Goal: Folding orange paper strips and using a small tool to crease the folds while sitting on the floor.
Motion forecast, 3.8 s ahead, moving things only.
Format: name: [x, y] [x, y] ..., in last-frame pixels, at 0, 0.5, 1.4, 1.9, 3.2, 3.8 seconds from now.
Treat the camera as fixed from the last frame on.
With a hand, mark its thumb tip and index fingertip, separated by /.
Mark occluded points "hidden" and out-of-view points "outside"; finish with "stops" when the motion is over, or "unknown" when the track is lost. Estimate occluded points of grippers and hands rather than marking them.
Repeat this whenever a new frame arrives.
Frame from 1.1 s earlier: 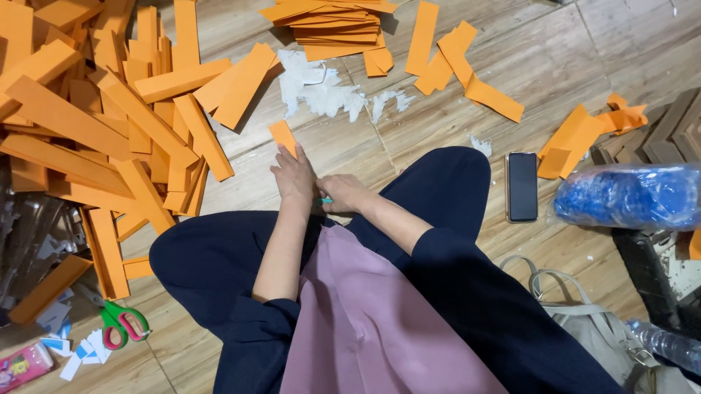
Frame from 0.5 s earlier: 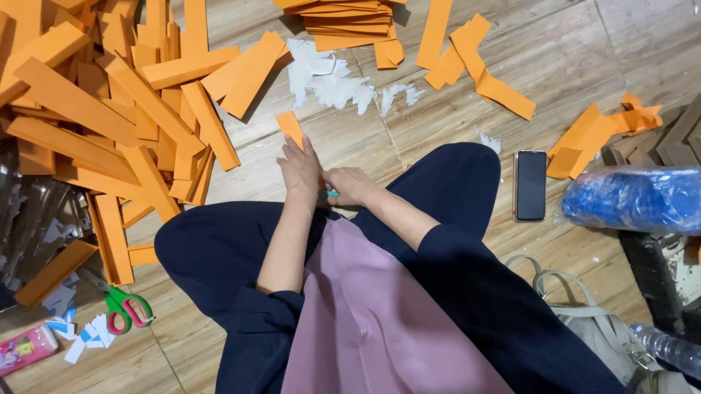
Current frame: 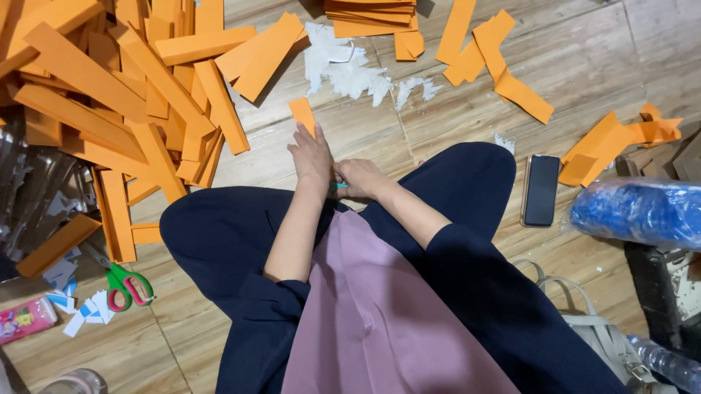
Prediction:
small teal creasing tool: [341, 186] [341, 186] [342, 186] [341, 183] [310, 89] [312, 103]
left hand: [314, 146]/[316, 126] [314, 148]/[315, 126] [314, 147]/[315, 126] [318, 161]/[311, 124] [327, 175]/[305, 124] [375, 167]/[372, 175]
right hand: [335, 197]/[341, 183] [336, 198]/[341, 183] [336, 198]/[341, 183] [341, 188]/[339, 175] [320, 101]/[328, 87] [334, 112]/[357, 104]

